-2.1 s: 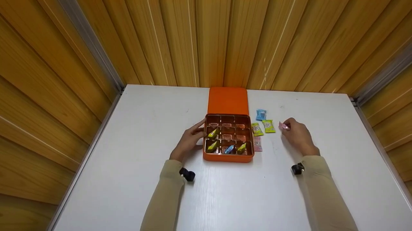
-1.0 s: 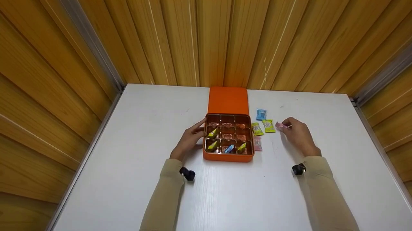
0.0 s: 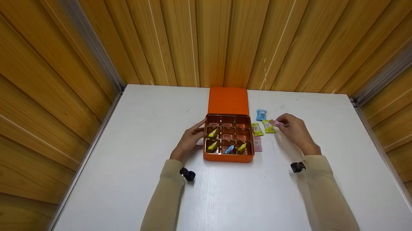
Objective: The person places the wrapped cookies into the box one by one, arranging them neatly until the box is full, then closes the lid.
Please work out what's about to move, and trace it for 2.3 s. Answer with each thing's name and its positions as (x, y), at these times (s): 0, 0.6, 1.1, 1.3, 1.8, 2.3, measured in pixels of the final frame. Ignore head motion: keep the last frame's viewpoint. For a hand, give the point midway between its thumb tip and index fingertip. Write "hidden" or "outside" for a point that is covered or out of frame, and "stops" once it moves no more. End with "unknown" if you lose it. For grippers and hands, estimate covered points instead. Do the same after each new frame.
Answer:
pink wrapped cookie: (276, 123) (270, 122) (264, 122) (262, 122) (259, 122) (254, 122)
right hand: (281, 125) (275, 124) (271, 124) (269, 124) (265, 125) (260, 125)

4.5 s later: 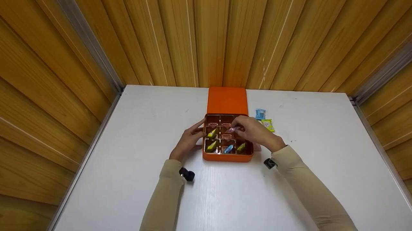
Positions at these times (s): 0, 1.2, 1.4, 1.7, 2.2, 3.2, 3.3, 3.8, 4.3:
right hand: (237, 132) (231, 136) (231, 136) (231, 136) (232, 136) (238, 134) (239, 133) (243, 131) (250, 132)

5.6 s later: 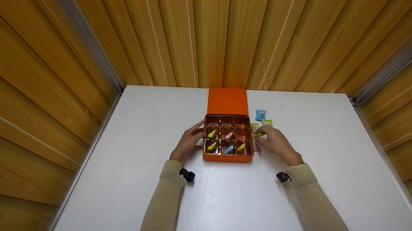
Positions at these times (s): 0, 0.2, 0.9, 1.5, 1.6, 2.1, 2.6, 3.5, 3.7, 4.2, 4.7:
right hand: (259, 139) (259, 140) (257, 143) (264, 147) stops

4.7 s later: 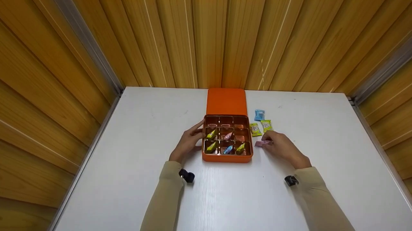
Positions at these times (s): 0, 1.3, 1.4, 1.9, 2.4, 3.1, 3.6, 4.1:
pink wrapped cookie: (262, 143) (262, 137) (261, 136) (260, 132) (256, 130) (250, 131) (247, 132) (245, 132)
right hand: (265, 146) (266, 140) (265, 139) (263, 135) (259, 134) (252, 135) (248, 136) (246, 138)

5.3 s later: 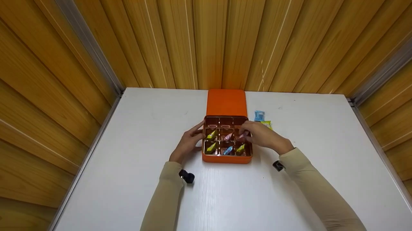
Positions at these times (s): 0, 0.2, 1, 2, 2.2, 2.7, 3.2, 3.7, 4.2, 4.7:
right hand: (246, 139) (245, 139) (246, 138) (253, 134) (254, 133) (259, 130) (264, 127) (268, 127) stops

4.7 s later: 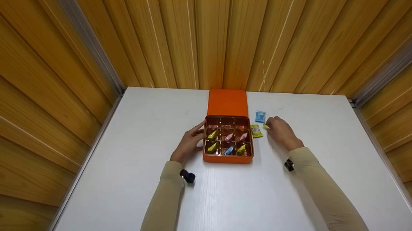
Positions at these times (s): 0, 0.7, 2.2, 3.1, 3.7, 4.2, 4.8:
yellow-green wrapped cookie: (266, 126) (269, 126) (270, 125) (267, 120) (258, 118) (254, 117) (249, 116)
right hand: (271, 129) (273, 129) (273, 127) (271, 122) (263, 120) (258, 119) (252, 118)

